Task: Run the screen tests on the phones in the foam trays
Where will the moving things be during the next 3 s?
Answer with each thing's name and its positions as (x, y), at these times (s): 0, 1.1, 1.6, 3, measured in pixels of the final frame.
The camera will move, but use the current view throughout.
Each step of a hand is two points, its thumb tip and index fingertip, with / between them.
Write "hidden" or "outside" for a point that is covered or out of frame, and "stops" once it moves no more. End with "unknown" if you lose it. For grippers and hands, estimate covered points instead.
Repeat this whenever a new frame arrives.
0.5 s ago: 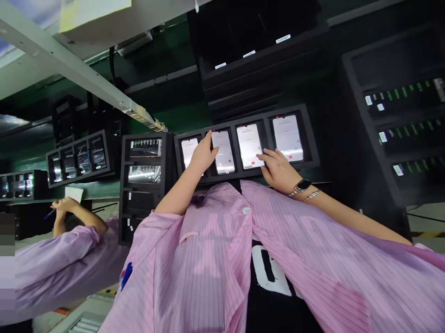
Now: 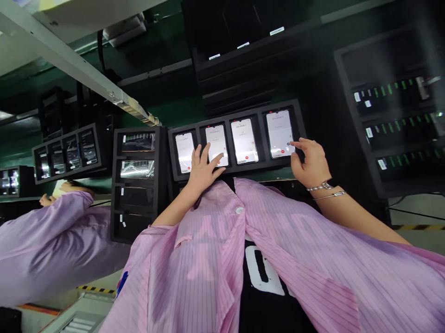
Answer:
left hand: (223, 168)/(219, 155) (222, 177)/(219, 163) (197, 179)/(188, 169) (195, 179)/(182, 168)
right hand: (294, 154)/(291, 145) (247, 174)/(251, 156) (271, 171)/(286, 149) (246, 172)/(244, 160)

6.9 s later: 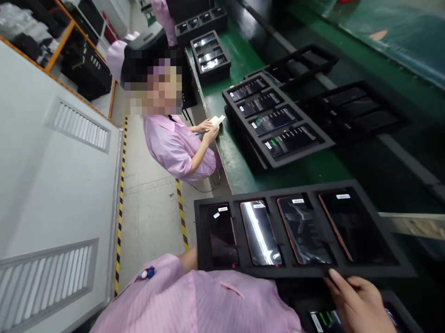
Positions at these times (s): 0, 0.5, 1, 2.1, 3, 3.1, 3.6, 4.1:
black foam tray of four dark phones: (285, 231) (309, 230) stops
right hand: (323, 270)/(342, 281) outside/(378, 325) unknown

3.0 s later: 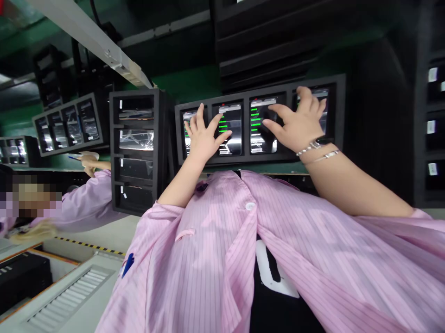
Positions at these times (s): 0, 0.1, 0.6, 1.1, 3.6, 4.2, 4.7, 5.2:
left hand: (230, 134)/(219, 117) (231, 143)/(217, 122) (227, 152)/(219, 138) (223, 151)/(214, 139) (211, 155)/(198, 140) (211, 154)/(199, 141) (214, 159)/(207, 147) (209, 164)/(198, 148)
right hand: (265, 122)/(274, 109) (262, 135)/(270, 116) (253, 157)/(255, 143) (254, 156)/(261, 136) unknown

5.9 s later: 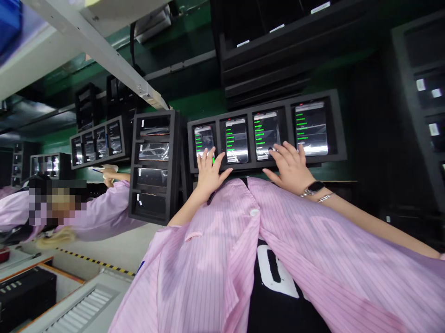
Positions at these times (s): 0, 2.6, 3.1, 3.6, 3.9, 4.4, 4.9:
left hand: (230, 169)/(222, 154) (242, 176)/(233, 158) (242, 176)/(230, 158) (242, 176)/(231, 157) (239, 176)/(230, 158) (233, 166)/(229, 151) (234, 164)/(228, 149)

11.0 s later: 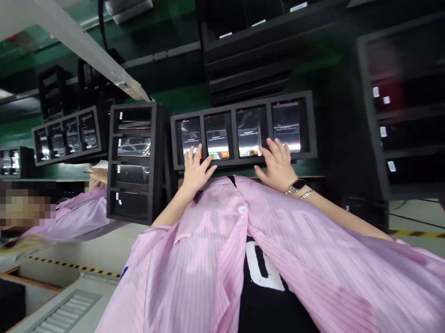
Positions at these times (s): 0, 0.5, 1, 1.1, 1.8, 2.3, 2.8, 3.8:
left hand: (215, 167)/(210, 157) (199, 174)/(188, 162) (201, 175)/(195, 162) (201, 174)/(195, 162) (200, 172)/(196, 161) (199, 170)/(189, 158) (201, 171)/(191, 159) (201, 177)/(200, 163)

